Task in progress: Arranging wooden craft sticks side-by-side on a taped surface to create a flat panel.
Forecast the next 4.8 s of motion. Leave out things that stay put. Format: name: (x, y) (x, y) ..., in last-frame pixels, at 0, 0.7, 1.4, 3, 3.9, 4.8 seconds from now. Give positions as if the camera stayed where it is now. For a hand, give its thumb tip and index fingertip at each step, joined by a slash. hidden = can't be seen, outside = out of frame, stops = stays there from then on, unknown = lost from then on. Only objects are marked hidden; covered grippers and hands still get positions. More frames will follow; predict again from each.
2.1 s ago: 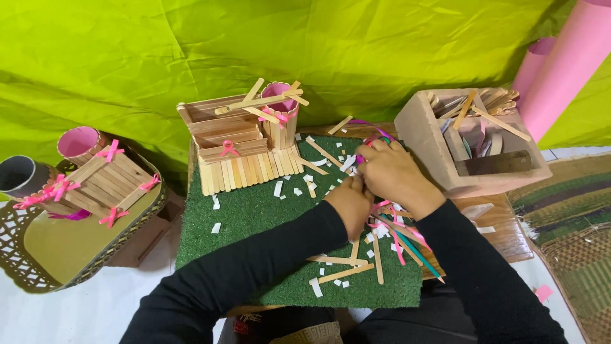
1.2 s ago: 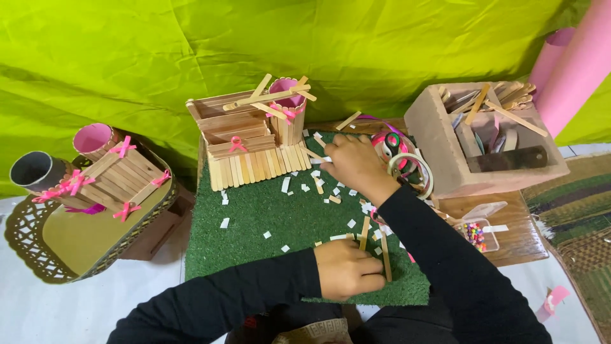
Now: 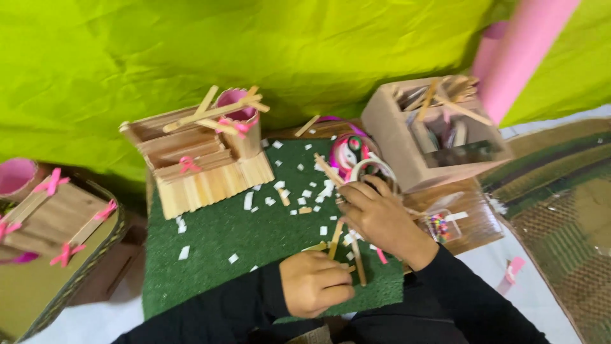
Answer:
bundle of craft sticks: hidden hidden hidden (442, 132) (260, 232) (238, 231)
left hand: (343, 296)/(351, 290) (352, 279)/(365, 274) (334, 239)/(340, 233) (324, 233)/(330, 199) (274, 222)/(275, 209) (244, 242)/(248, 217)
right hand: (344, 220)/(342, 204) (480, 98)/(478, 88) (485, 102)/(473, 88) (430, 225)/(421, 207) (270, 259)/(278, 243) (282, 254)/(279, 221)

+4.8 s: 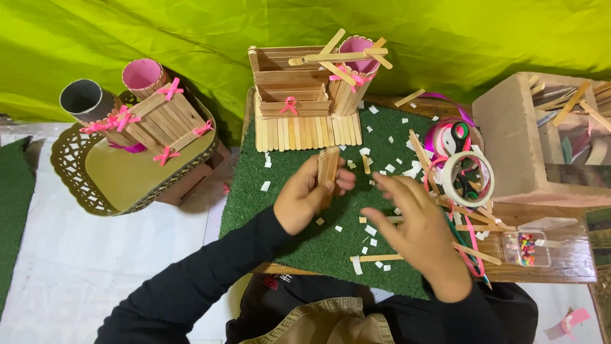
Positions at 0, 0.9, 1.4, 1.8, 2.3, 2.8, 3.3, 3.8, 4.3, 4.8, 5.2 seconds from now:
bundle of craft sticks: (327, 174) (320, 207) (317, 202) (314, 197) (308, 198) hidden hidden hidden hidden hidden hidden
wooden craft stick: hidden hidden hidden hidden (313, 200) (309, 203) (310, 206) (308, 203) (304, 210) (306, 208) (301, 204)
left hand: (329, 186)/(341, 165) (326, 213)/(317, 173) (305, 203)/(308, 174) (305, 213)/(312, 193) (295, 214)/(299, 196) (303, 226)/(299, 198) (301, 223)/(297, 198) (307, 232)/(301, 197) (306, 238)/(300, 205) (301, 229)/(296, 188) (293, 228)/(295, 189)
right hand: (368, 210)/(377, 178) (333, 192)/(339, 169) (323, 213)/(316, 199) (371, 206)/(354, 205) (320, 198)/(311, 181) (311, 209)/(305, 189) (308, 216)/(304, 198) (308, 207)/(306, 179) (316, 185)/(305, 185) (307, 221)/(307, 188) (294, 237)/(302, 187)

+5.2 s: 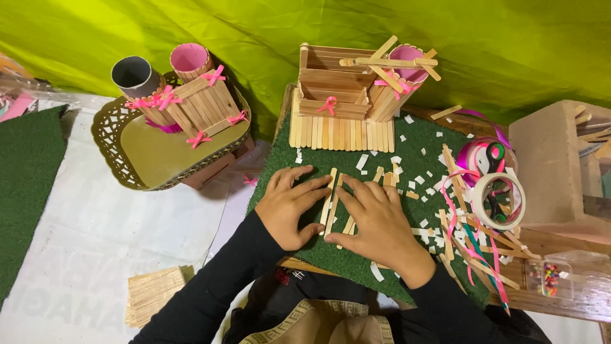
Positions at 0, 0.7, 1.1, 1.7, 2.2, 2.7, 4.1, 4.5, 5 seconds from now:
wooden craft stick: hidden hidden (360, 207) (385, 188) (345, 202) (343, 208) stops
left hand: (323, 228)/(330, 190) (325, 228)/(331, 195) (329, 229)/(330, 205) (337, 230)/(331, 204) (337, 230)/(334, 209) (339, 228)/(334, 209) (342, 230)/(340, 205) stops
right hand: (323, 237)/(337, 189) (328, 232)/(335, 195) (359, 221)/(351, 216) (404, 211)/(394, 208) (352, 205)/(344, 198) (347, 213)/(342, 206) (352, 218)/(347, 205) (347, 220)/(346, 199) (334, 244)/(345, 198)

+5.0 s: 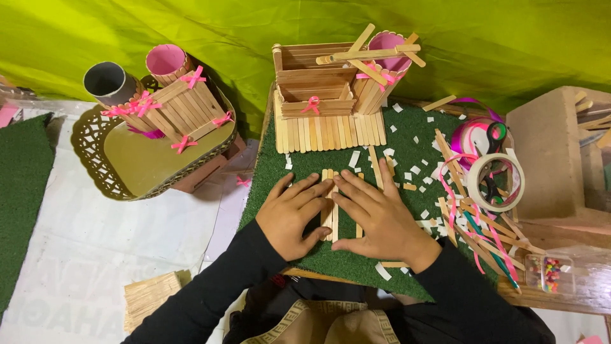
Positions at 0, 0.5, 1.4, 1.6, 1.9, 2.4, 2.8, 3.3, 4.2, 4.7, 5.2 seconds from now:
wooden craft stick: (360, 207) (360, 207) (355, 203) (346, 204) (344, 210) (341, 206) stops
wooden craft stick: hidden hidden (376, 174) (376, 174) (376, 174) (376, 174) (376, 174) (377, 184) (347, 208) stops
right hand: (325, 244)/(334, 196) (326, 239)/(335, 201) (349, 237)/(346, 217) (342, 238)/(339, 216) (354, 252)/(346, 230) (343, 245)/(341, 228) (353, 234)/(352, 218) (387, 209)/(387, 190) (360, 230)/(344, 212) (345, 232)/(339, 204) (345, 229)/(340, 199)

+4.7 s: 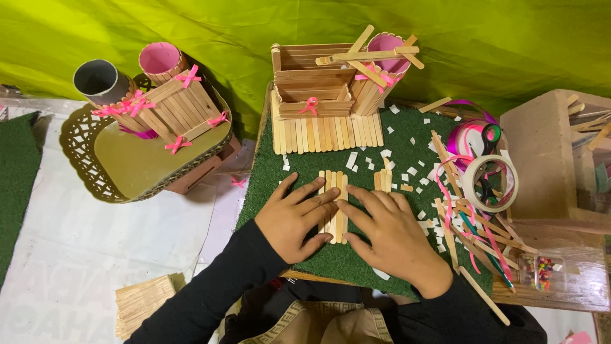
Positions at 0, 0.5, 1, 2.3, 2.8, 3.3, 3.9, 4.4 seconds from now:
left hand: (333, 235)/(333, 205) (334, 236)/(336, 206) (335, 236)/(334, 205) (335, 230)/(334, 190) (335, 230)/(334, 190) (335, 231)/(332, 194) (338, 234)/(335, 193) (340, 254)/(346, 208)
right hand: (344, 232)/(338, 204) (344, 229)/(340, 199) (341, 239)/(338, 201) (323, 235)/(339, 189) (325, 236)/(339, 190) (339, 231)/(337, 205) (337, 233)/(334, 206) (380, 206)/(387, 189)

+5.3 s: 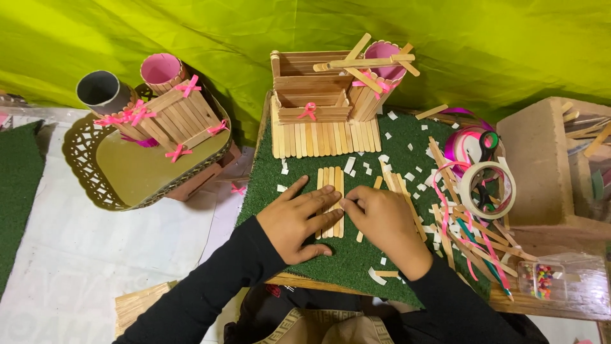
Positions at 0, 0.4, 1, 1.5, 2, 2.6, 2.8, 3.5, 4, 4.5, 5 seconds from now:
wooden craft stick: (368, 209) (368, 209) (368, 209) (368, 209) (368, 209) (401, 226) (382, 216) (359, 202) (361, 193) (359, 201) (353, 198)
white tape backing scrap: hidden hidden hidden (353, 164) (353, 164) (353, 164) (353, 164) (353, 183) (341, 187) (343, 187) (339, 183)
right hand: (351, 203)/(350, 201) (348, 199)/(350, 205) (354, 196)/(351, 199) (402, 205)/(407, 196) (409, 199)/(416, 179) (397, 218)/(399, 191) (384, 208)/(387, 180) (365, 193)/(363, 167) (356, 192)/(352, 185) (349, 199)/(354, 199) (348, 191)/(352, 194)

